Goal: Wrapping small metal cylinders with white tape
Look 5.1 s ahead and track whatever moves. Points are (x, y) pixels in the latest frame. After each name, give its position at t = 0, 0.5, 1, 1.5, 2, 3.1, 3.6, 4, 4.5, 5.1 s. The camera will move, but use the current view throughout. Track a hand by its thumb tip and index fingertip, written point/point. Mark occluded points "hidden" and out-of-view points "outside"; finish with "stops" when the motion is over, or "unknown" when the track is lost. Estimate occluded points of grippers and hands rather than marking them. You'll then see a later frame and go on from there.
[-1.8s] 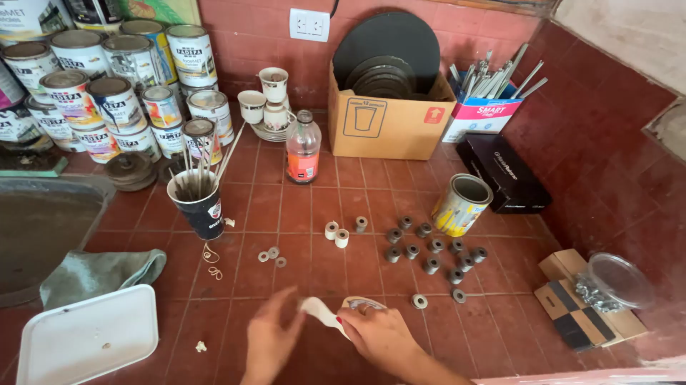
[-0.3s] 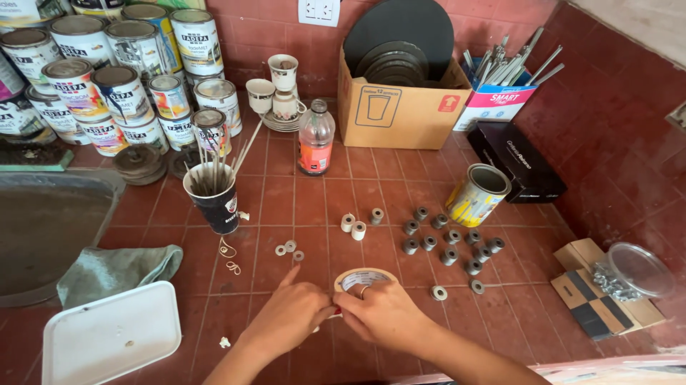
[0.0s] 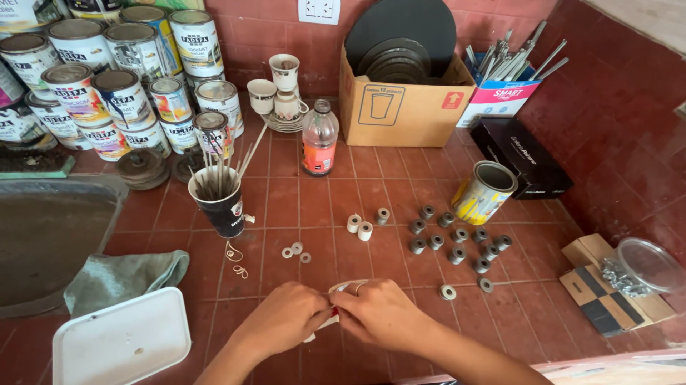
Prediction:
roll of masking tape: (349, 289) (337, 276) (347, 262) (366, 239) (317, 295) (314, 303) stops
short strip of white tape: (318, 328) (307, 316) (311, 309) (296, 273) (290, 256) (402, 337) (407, 286) (392, 306) (376, 319) (397, 335)
left hand: (335, 310)/(309, 323) (324, 298)/(292, 307) (321, 293)/(331, 309) (302, 286)/(313, 267) (298, 275)/(277, 220) (418, 375)/(432, 356) (362, 294)/(354, 267) (378, 305)/(383, 299) (372, 313)/(378, 312) (388, 328)/(395, 323)
right hand: (339, 311)/(340, 305) (327, 291)/(317, 284) (346, 287)/(326, 283) (372, 250)/(357, 242) (302, 322)/(295, 297) (406, 338)/(408, 335) (416, 286)/(425, 282) (397, 300)/(403, 299) (381, 312)/(384, 309) (402, 325)/(404, 319)

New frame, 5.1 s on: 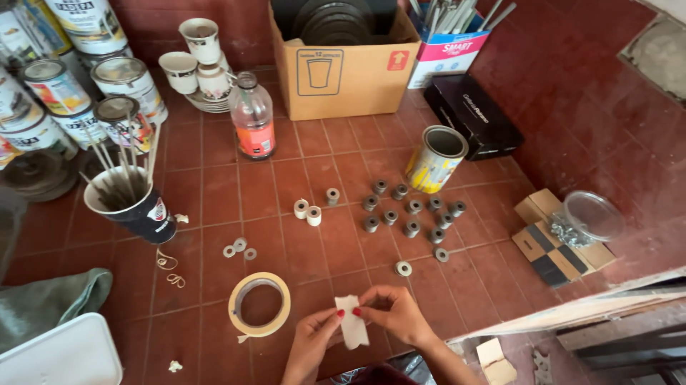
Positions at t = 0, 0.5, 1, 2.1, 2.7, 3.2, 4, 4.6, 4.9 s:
short strip of white tape: (352, 322) (341, 312) (338, 310) (341, 274) (341, 279) (336, 276) (341, 279) (339, 286) (335, 283)
short shiny metal cylinder (washer stack): (403, 268) (402, 268) (401, 270) (357, 290) (352, 291) (345, 287) (352, 292) (348, 293) (345, 291)
left hand: (343, 316)/(351, 309) (332, 310)/(337, 305) (328, 309)/(332, 303) (338, 287)/(352, 282) (363, 299)/(350, 275) (355, 295)/(345, 274) (363, 300)/(348, 272) (359, 299)/(342, 272) (353, 298)/(342, 273)
right hand: (356, 313)/(357, 306) (402, 269)/(404, 262) (402, 274)/(404, 266) (355, 290)/(360, 283) (360, 296)/(360, 290) (352, 304)/(361, 288) (358, 303)/(355, 279) (362, 305)/(352, 284) (357, 312)/(370, 264)

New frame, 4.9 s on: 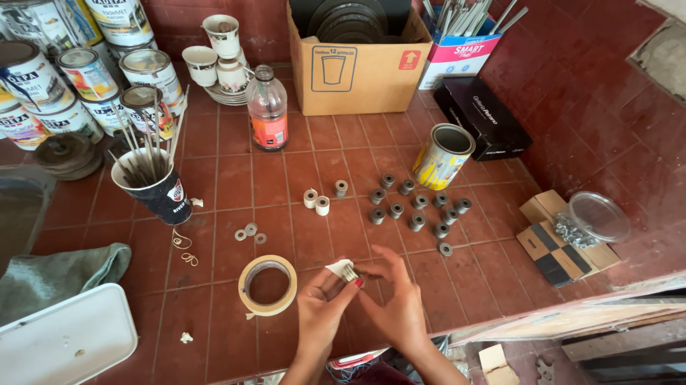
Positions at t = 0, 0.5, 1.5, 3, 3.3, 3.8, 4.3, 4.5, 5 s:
short strip of white tape: (340, 267) (334, 265) (355, 277) (357, 287) (357, 288) (370, 309) hidden hidden hidden
short shiny metal cylinder (washer stack): (349, 274) (345, 275) (361, 281) (360, 297) (359, 300) (369, 315) (365, 299) (385, 281) (388, 304)
left hand: (357, 282)/(347, 258) (346, 282)/(351, 260) (367, 286)/(356, 264) (360, 306)/(359, 265) (360, 303)/(365, 270) (369, 321)/(395, 290) (365, 299)/(371, 262) (368, 313)/(382, 263) (377, 310)/(379, 290)
right hand: (360, 294)/(374, 249) (366, 289)/(365, 276) (379, 288)/(369, 274) (367, 292)/(359, 292) (373, 296)/(359, 292) (380, 312)/(377, 305) (374, 306)/(373, 275) (393, 293)/(406, 267) (395, 311)/(405, 286)

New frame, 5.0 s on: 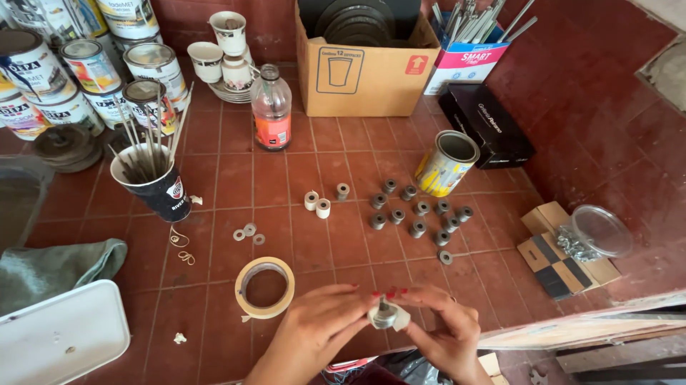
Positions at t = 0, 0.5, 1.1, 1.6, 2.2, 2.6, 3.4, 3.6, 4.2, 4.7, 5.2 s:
short shiny metal cylinder (washer stack): (386, 314) (394, 309) (389, 315) (377, 308) (379, 292) (381, 295) (355, 304) (343, 302) (317, 293) (301, 296) (288, 278)
left hand: (374, 321)/(377, 300) (378, 325)/(375, 303) (374, 322)/(371, 299) (351, 308)/(358, 293) (370, 309)/(365, 290) (369, 310)/(369, 290) (345, 311)/(350, 300) (327, 304)/(340, 302) (326, 314)/(324, 282) (309, 305)/(316, 289) (294, 276)/(301, 283)
right hand: (392, 321)/(404, 296) (401, 325)/(410, 305) (402, 324)/(402, 307) (378, 318)/(386, 298) (389, 297)/(385, 276) (391, 300)/(392, 285) (364, 313)/(363, 307) (351, 312)/(352, 303) (319, 307)/(312, 275) (289, 325)/(288, 280) (279, 292)/(281, 266)

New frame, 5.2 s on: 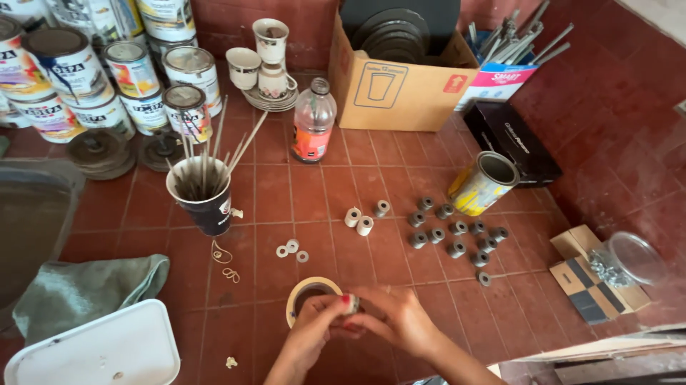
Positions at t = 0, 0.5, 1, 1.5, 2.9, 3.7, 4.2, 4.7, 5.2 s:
roll of masking tape: (313, 299) (313, 299) (313, 299) (313, 302) (444, 317) (445, 302) (449, 315) (437, 301) (400, 282)
short shiny metal cylinder (washer stack): (350, 305) (359, 216) stops
longer strip of white tape: hidden hidden hidden hidden (399, 313) (410, 350) (404, 353) (388, 357) (343, 313)
left hand: (351, 300)/(355, 307) (302, 320)/(291, 295) (303, 343)/(292, 317) (298, 335)/(296, 331) (381, 310)/(356, 300) (417, 312)/(404, 318) (429, 335)/(424, 337) (416, 331)/(419, 333) (341, 301)/(350, 287)
right hand: (350, 322)/(350, 293) (362, 225)/(368, 180) (356, 242)/(352, 224) (327, 325)/(325, 324) (441, 324)/(441, 331) (438, 326)/(433, 322) (451, 338)/(450, 342) (441, 328)/(426, 329) (402, 308)/(388, 287)

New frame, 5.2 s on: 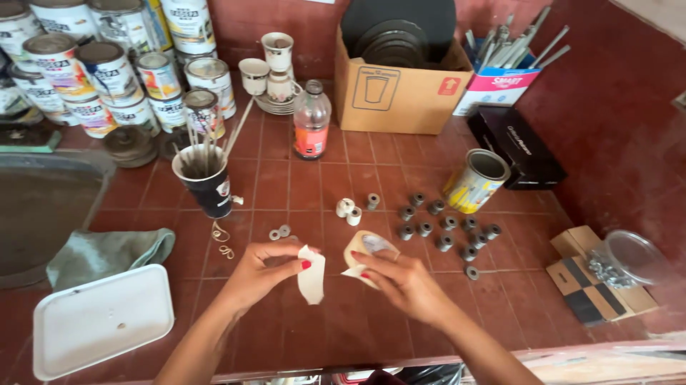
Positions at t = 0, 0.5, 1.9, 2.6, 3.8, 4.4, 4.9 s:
roll of masking tape: (371, 256) (284, 288) stops
longer strip of white tape: (311, 276) (268, 276) (361, 301) (362, 317) (356, 298) (379, 292) (380, 290)
dark grey metal cylinder: (445, 243) (445, 243) hidden (442, 246) (392, 282) (397, 289) (396, 295)
left hand: (310, 264)/(319, 254) (262, 269)/(218, 213) (353, 296)/(351, 291) (354, 314)/(352, 308) (348, 306)/(347, 297) (369, 294)/(368, 296) (371, 294)/(365, 302)
right hand: (368, 276)/(354, 255) (274, 319)/(274, 296) (435, 251)/(429, 244) (438, 245)/(440, 243) (388, 292)/(394, 275) (391, 294)/(382, 275) (390, 299)/(383, 277)

